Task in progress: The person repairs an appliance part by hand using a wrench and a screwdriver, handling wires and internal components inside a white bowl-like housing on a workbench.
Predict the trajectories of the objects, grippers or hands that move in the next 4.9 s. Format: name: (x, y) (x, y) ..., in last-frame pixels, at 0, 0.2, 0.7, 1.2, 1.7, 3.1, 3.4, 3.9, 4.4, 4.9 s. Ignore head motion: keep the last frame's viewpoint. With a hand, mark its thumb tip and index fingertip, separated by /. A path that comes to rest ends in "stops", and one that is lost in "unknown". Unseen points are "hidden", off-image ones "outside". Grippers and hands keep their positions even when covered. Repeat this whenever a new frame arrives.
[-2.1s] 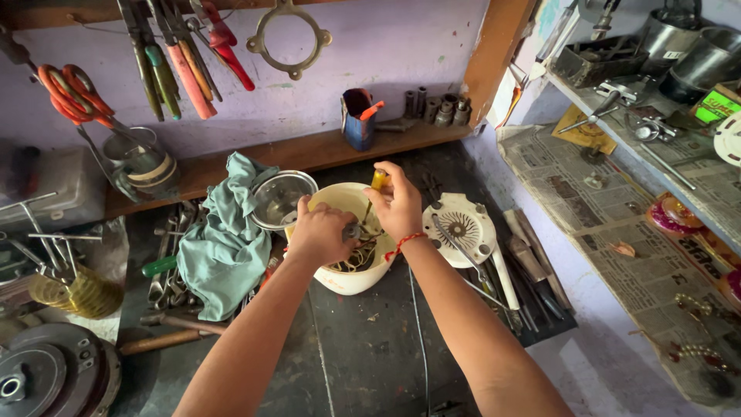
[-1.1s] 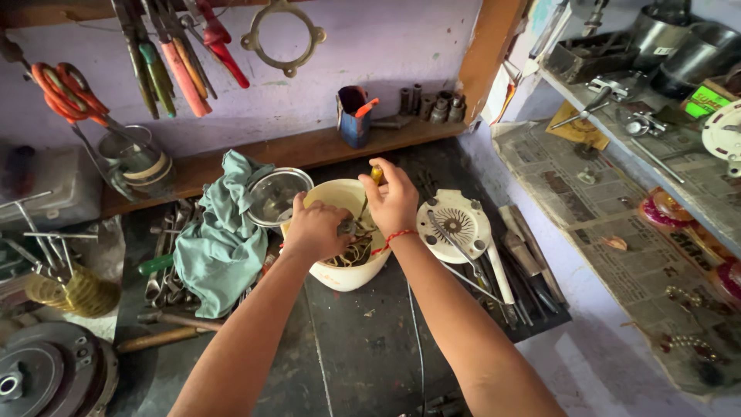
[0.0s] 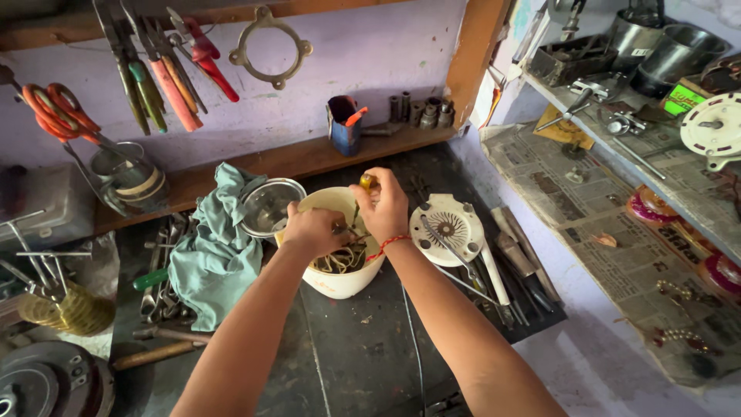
left hand: (353, 240)/(342, 228) (353, 237)/(344, 222) (350, 212)/(353, 180) (351, 202)/(354, 188) (351, 207)/(352, 193) (358, 215)/(351, 207) (354, 211)/(353, 198) (354, 209)/(355, 195) (357, 213)/(352, 196) (351, 207)/(354, 195)
right hand: (353, 185)/(366, 172) (357, 184)/(362, 166) (345, 196)/(354, 179) (352, 190)/(348, 169) (347, 197)/(349, 177) (346, 196)/(364, 181) (352, 198)/(348, 174) (349, 196)/(356, 180) (345, 197)/(357, 183) (352, 193)/(352, 177)

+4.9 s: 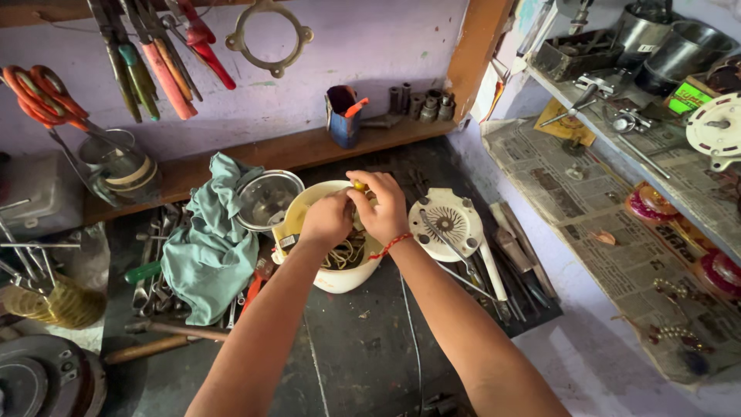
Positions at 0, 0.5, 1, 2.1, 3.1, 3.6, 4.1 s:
yellow-handled screwdriver: (358, 189) (358, 192) (368, 192) (383, 181) (440, 207) (442, 222) (442, 222)
long screwdriver with red and blue handle: (452, 273) (452, 273) (452, 273) (452, 273) (452, 273) (444, 267) (494, 99)
left hand: (349, 205)/(353, 193) (352, 207)/(355, 193) (350, 205)/(355, 191) (341, 216)/(330, 178) (335, 216)/(328, 206) (330, 213)/(326, 205) (330, 217)/(332, 207)
right hand: (352, 191)/(352, 175) (352, 196)/(348, 171) (347, 196)/(358, 179) (357, 184)/(369, 169) (409, 244)/(406, 224) (404, 247)/(404, 244) (494, 106)/(486, 103)

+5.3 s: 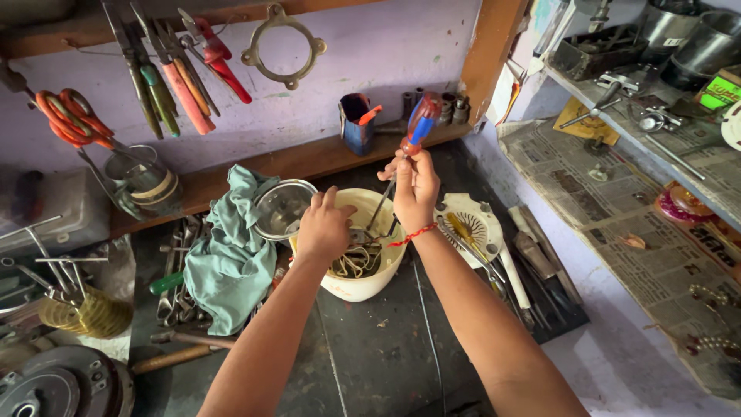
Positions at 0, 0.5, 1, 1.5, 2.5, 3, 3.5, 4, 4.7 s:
long screwdriver with red and blue handle: (399, 168) (400, 169) (400, 170) (390, 170) (322, 208) (325, 194) (336, 199) (337, 192) (331, 193)
left hand: (347, 227)/(355, 208) (351, 225)/(355, 209) (350, 224)/(354, 207) (357, 225)/(354, 198) (355, 225)/(357, 204) (354, 222)/(353, 211) (325, 192)/(331, 191) (316, 185)/(321, 185) (319, 187)/(323, 186)
right hand: (402, 162)/(400, 150) (402, 165)/(399, 155) (403, 165)/(400, 155) (387, 170)/(383, 164) (317, 219)/(321, 189) (286, 200)/(289, 165) (407, 196)/(432, 180) (411, 205)/(430, 192) (408, 199)/(426, 186)

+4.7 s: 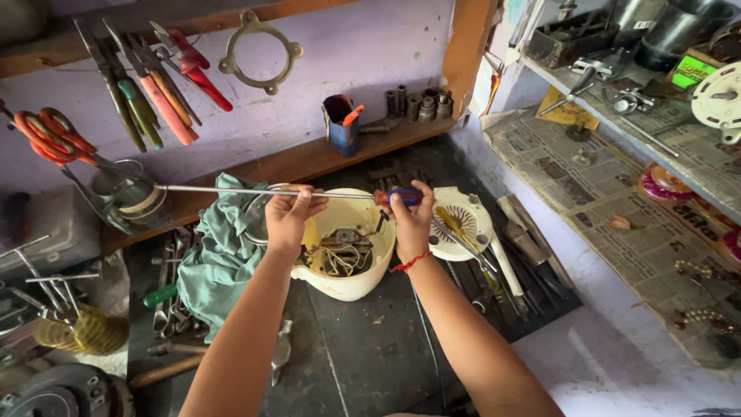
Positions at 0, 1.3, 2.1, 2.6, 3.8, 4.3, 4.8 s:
long screwdriver with red and blue handle: (315, 195) (295, 193) (403, 150) (389, 170) (371, 182) stops
left hand: (305, 190)/(310, 189) (305, 190)/(309, 190) (335, 202)/(332, 210) (347, 220)/(356, 197) (349, 224)/(362, 204) (350, 229)/(364, 205) (352, 230)/(365, 205)
right hand: (395, 197)/(413, 183) (355, 194)/(373, 191) (422, 149)/(462, 109) (398, 160)/(425, 124) (365, 170)/(376, 127) (366, 173)/(374, 127) (365, 178)/(368, 130)

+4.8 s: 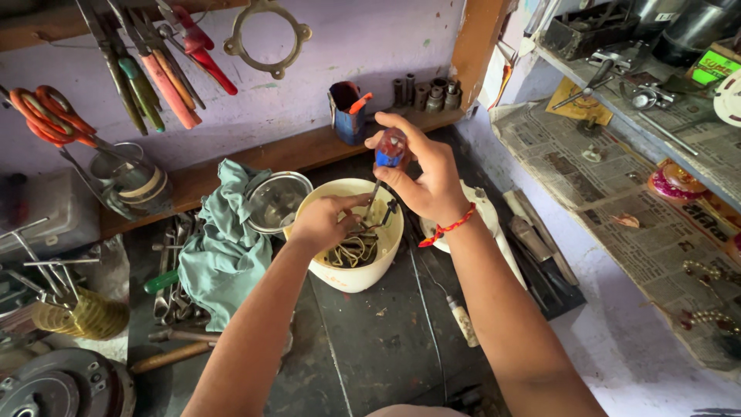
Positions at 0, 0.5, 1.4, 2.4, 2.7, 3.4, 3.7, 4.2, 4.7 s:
long screwdriver with red and blue handle: (383, 173) (383, 173) (384, 181) (369, 152) (372, 150) (370, 144) (369, 144) (378, 141) (380, 138)
left hand: (358, 220)/(373, 195) (359, 221)/(373, 194) (360, 226)/(372, 200) (364, 227)/(365, 180) (364, 229)/(363, 181) (365, 228)/(360, 181) (357, 215)/(348, 174) (357, 206)/(326, 183) (357, 202)/(325, 185)
right hand: (377, 167)/(383, 116) (375, 169)/(383, 116) (374, 186)/(382, 125) (365, 121)/(361, 89) (360, 78)/(361, 75) (368, 51)/(354, 81) (364, 53)/(358, 85) (385, 45)/(373, 80) (387, 48)/(378, 80)

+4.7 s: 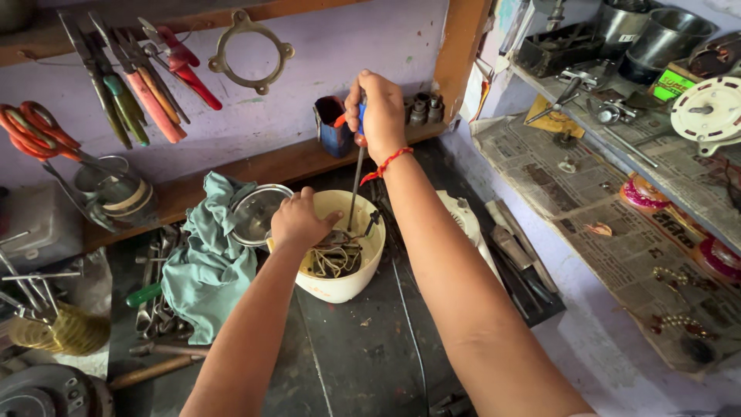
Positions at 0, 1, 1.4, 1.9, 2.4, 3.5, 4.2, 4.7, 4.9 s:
long screwdriver with red and blue handle: (360, 154) (358, 154) (354, 153) (358, 152) (357, 151) (363, 152) (360, 155) (359, 175) (356, 155)
left hand: (341, 216)/(309, 199) (340, 228)/(349, 196) (340, 227)/(348, 196) (339, 228)/(347, 201) stops
right hand: (365, 72)/(357, 101) (360, 67)/(353, 101) (355, 68)/(349, 100) (361, 65)/(357, 97) (356, 61)/(349, 94) (372, 59)/(362, 88) (372, 60)/(360, 88) (375, 62)/(362, 88) (358, 61)/(352, 93)

